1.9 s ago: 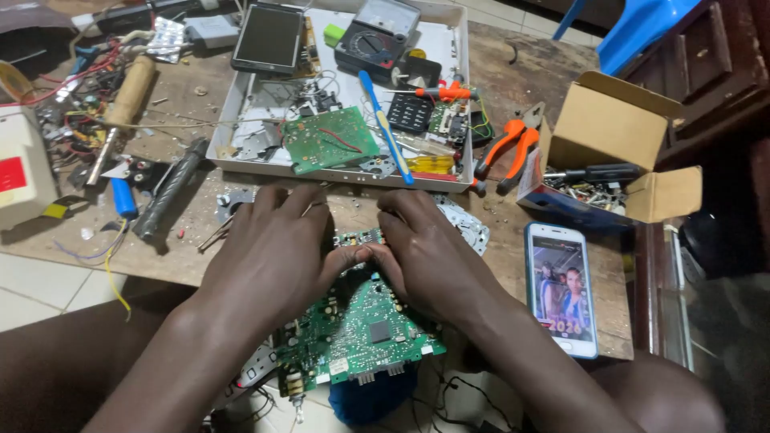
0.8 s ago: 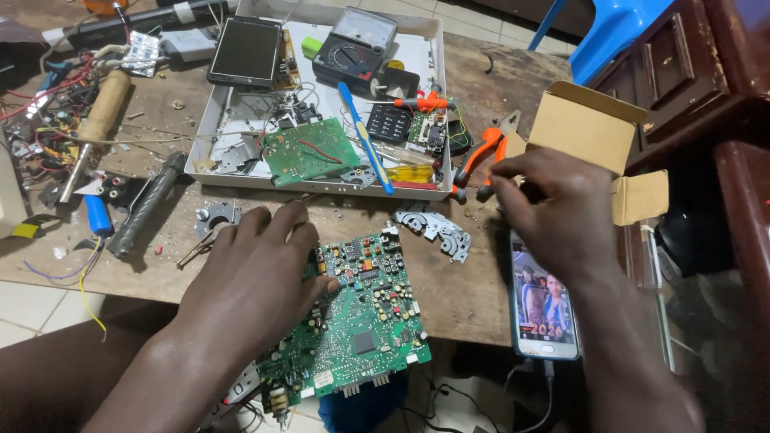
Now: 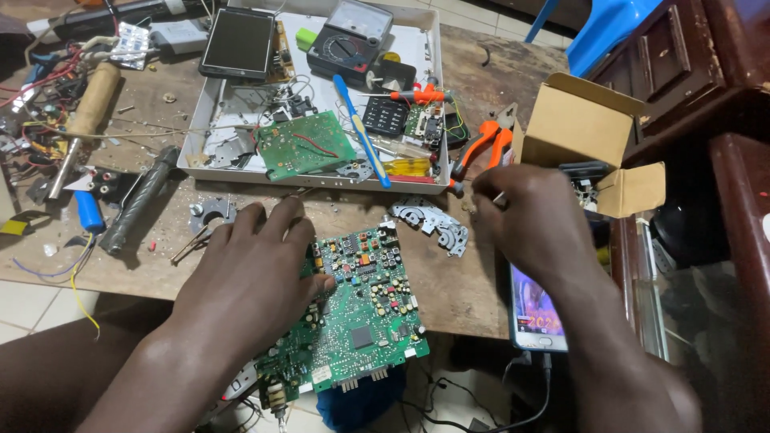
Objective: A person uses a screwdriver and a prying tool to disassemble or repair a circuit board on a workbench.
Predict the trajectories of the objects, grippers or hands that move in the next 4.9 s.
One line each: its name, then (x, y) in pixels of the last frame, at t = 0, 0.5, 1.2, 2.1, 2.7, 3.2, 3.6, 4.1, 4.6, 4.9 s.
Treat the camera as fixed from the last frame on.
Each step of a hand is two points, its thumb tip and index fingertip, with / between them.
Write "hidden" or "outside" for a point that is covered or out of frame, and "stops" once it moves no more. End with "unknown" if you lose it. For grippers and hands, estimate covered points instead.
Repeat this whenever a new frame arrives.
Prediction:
shallow white box of parts: (318, 103) (318, 103) (308, 104) (300, 105) stops
left hand: (327, 281)/(302, 236) (322, 283)/(303, 238) (297, 230)/(273, 187) (300, 239)/(267, 177) (305, 244)/(266, 173) stops
right hand: (477, 204)/(472, 190) (550, 143)/(549, 139) (437, 194)/(434, 155) (446, 178)/(446, 131) (451, 176)/(439, 136) (454, 172)/(447, 140) (450, 183)/(446, 158) (556, 146)/(567, 133) (460, 205)/(442, 179) (453, 201)/(449, 182)

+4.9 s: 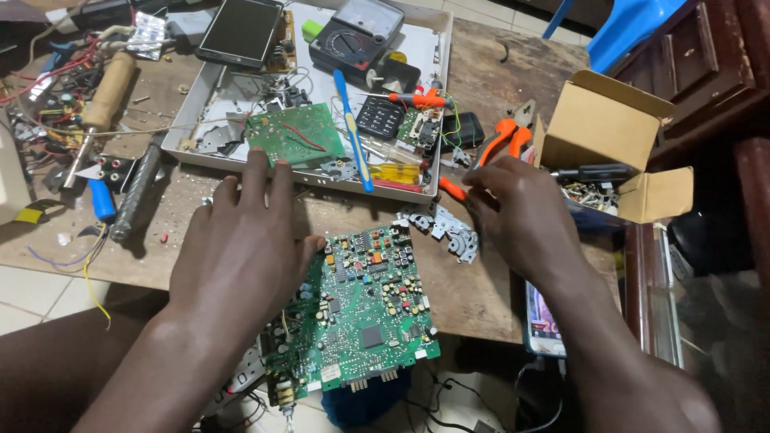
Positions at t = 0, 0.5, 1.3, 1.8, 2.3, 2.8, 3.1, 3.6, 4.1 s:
silver metal mechanism plate: (446, 227) (446, 227) (446, 227) (446, 227) (446, 227) (446, 227) (446, 227) (460, 209) (480, 176)
right hand: (468, 200)/(465, 180) (477, 193)/(466, 205) (501, 197)/(483, 203) (556, 148)/(561, 147) (567, 158)/(566, 153) (480, 217)/(474, 201) (474, 208)/(471, 213) (461, 232)/(469, 196) (478, 204)/(516, 194)

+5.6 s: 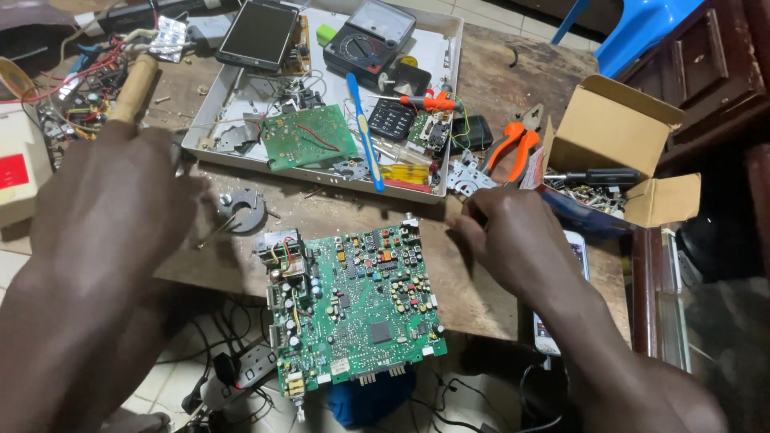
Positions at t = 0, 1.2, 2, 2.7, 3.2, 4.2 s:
ornate gray folding knife: (176, 154) (352, 201) (404, 223) (419, 209) (439, 218) (397, 248)
left hand: (200, 180)/(164, 176) (348, 215)/(351, 186) (374, 232)/(382, 189) (387, 255)/(369, 236) (370, 220)/(359, 245) (223, 147)/(231, 156)
right hand: (449, 220)/(469, 240) (427, 206)/(403, 184) (412, 254)/(435, 226) (439, 219)/(447, 163) (434, 211)/(395, 179) (388, 275)/(372, 240)

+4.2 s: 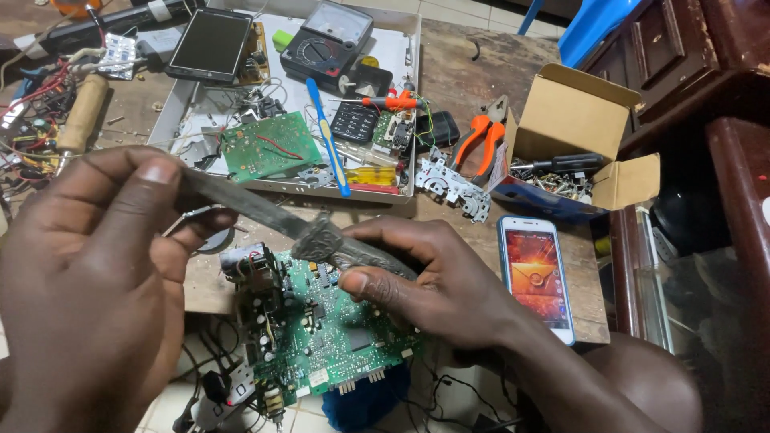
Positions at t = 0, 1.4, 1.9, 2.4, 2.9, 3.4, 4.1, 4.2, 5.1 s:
ornate gray folding knife: (355, 253) (363, 254) (362, 243) (371, 247) (348, 224) (329, 213) (289, 225) (285, 223) (262, 227)
left hand: (162, 164)/(172, 173) (292, 217)/(299, 207) (250, 196)/(260, 189) (307, 224)/(311, 224) (334, 239)/(341, 224) (323, 232)/(330, 208) (263, 214)/(280, 198) (264, 211)/(274, 200) (273, 211)/(266, 202)
right hand: (347, 281)/(333, 246) (348, 272)/(338, 263) (355, 263)/(338, 244) (355, 265)/(341, 237) (343, 265)/(343, 195) (353, 245)/(359, 232) (474, 159)/(475, 155) (490, 158)/(487, 149) (414, 132)/(405, 110)

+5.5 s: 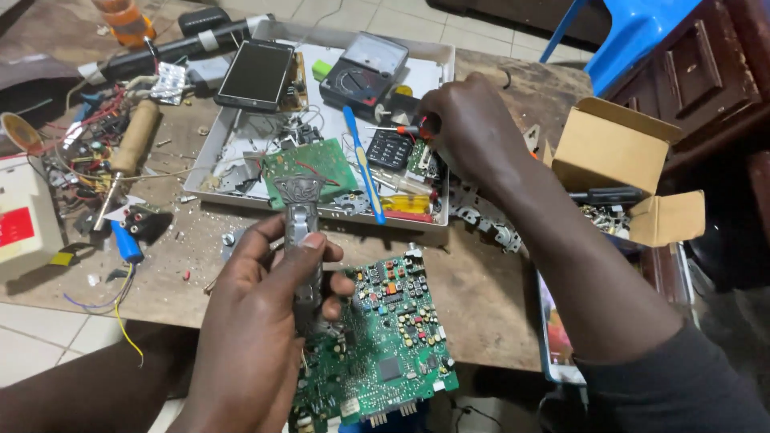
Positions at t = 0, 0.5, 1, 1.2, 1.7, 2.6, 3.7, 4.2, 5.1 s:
ornate gray folding knife: (302, 247) (297, 246) (317, 244) (320, 245) (311, 248) (316, 251) (303, 253) (303, 240) (291, 252)
orange and gray screwdriver: (419, 130) (479, 137) (444, 256) (444, 263) (436, 298) (422, 301) (415, 312) (414, 308) (410, 306)
left hand: (316, 236)/(309, 222) (306, 232)/(294, 220) (352, 260)/(313, 219) (352, 268)/(317, 220) (292, 229)/(305, 223) (304, 226)/(314, 225) (309, 224)/(335, 221) (303, 217)/(336, 217) (209, 191)/(321, 208)
right hand: (442, 126)/(419, 128) (458, 137)/(456, 128) (446, 260)/(434, 237) (443, 272)/(438, 246) (433, 299)/(432, 280) (423, 301)/(425, 283) (395, 317)/(396, 294) (388, 304)/(388, 294) (386, 307)/(391, 291)

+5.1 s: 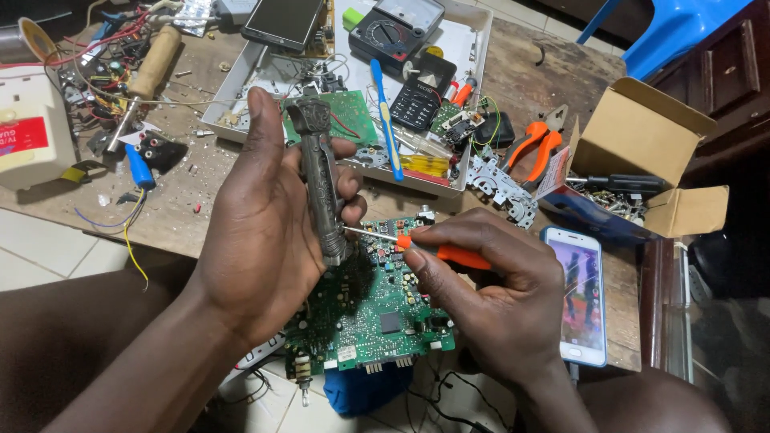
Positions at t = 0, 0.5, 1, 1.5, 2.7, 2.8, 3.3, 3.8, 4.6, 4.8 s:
ornate gray folding knife: (321, 183) (325, 186) (312, 170) (333, 185) (336, 194) (340, 193) (333, 193) (346, 197) (326, 185) (327, 186)
orange and gray screwdriver: (438, 249) (433, 256) (425, 252) (442, 254) (439, 257) (444, 253) (437, 256) (450, 260) (481, 247) (494, 235)
left hand: (250, 99)/(354, 145) (267, 107)/(354, 145) (232, 100)/(368, 142) (267, 117)/(371, 147) (285, 125)/(372, 154) (289, 126)/(366, 131) (279, 123)/(373, 156) (278, 120)/(393, 162) (237, 105)/(347, 165) (319, 138)/(346, 166)
right hand: (409, 252)/(415, 238) (401, 260)/(410, 243) (401, 252)/(409, 243) (422, 247)/(430, 250) (422, 241)/(441, 272) (426, 240)/(434, 264) (408, 258)/(423, 254) (428, 246)/(442, 274) (472, 242)/(485, 239) (486, 221)/(490, 232)

